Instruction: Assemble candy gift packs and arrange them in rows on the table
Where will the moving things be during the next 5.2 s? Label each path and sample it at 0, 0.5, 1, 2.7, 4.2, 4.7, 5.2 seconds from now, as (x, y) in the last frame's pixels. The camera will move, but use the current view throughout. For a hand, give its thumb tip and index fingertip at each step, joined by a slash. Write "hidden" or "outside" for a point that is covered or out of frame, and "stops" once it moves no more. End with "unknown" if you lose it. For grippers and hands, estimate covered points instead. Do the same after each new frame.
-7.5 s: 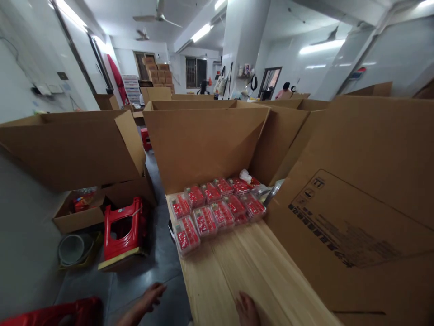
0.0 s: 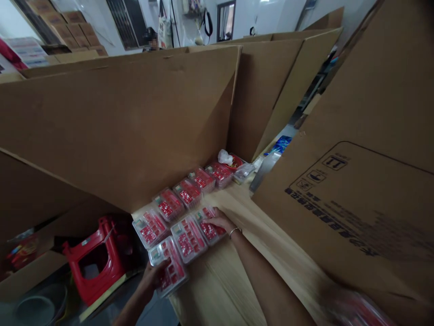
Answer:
stack of clear red candy packs: (167, 265) (208, 298) outside outside outside outside outside
stack of clear red candy packs: (189, 238) (233, 271) (303, 314) (298, 298) stops
stack of clear red candy packs: (210, 224) (258, 258) (323, 289) (322, 276) stops
stack of clear red candy packs: (151, 226) (151, 226) (151, 226) (159, 268) outside outside outside
stack of clear red candy packs: (169, 205) (169, 205) (169, 205) (177, 237) (243, 318) stops
right hand: (204, 223)/(210, 214) (254, 258)/(255, 243) (323, 285)/(312, 261) (167, 265)/(188, 248) outside outside outside

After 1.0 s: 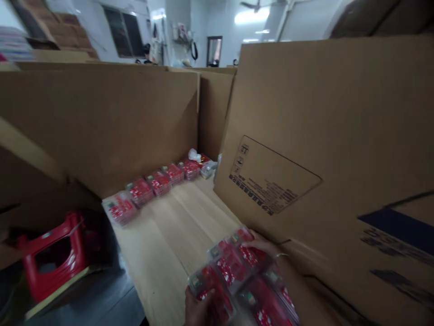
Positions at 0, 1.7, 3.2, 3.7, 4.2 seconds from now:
stack of clear red candy packs: (212, 292) (216, 294) (216, 294) (212, 284) (213, 282)
stack of clear red candy packs: (231, 264) (230, 255) stops
stack of clear red candy packs: (249, 249) (250, 240) stops
stack of clear red candy packs: (121, 207) (122, 238) outside outside outside
stack of clear red candy packs: (140, 191) (142, 214) (182, 262) stops
left hand: (214, 288)/(204, 280) (137, 211)/(141, 209) unknown
right hand: (246, 242)/(244, 229) (129, 234)/(152, 224) outside outside outside

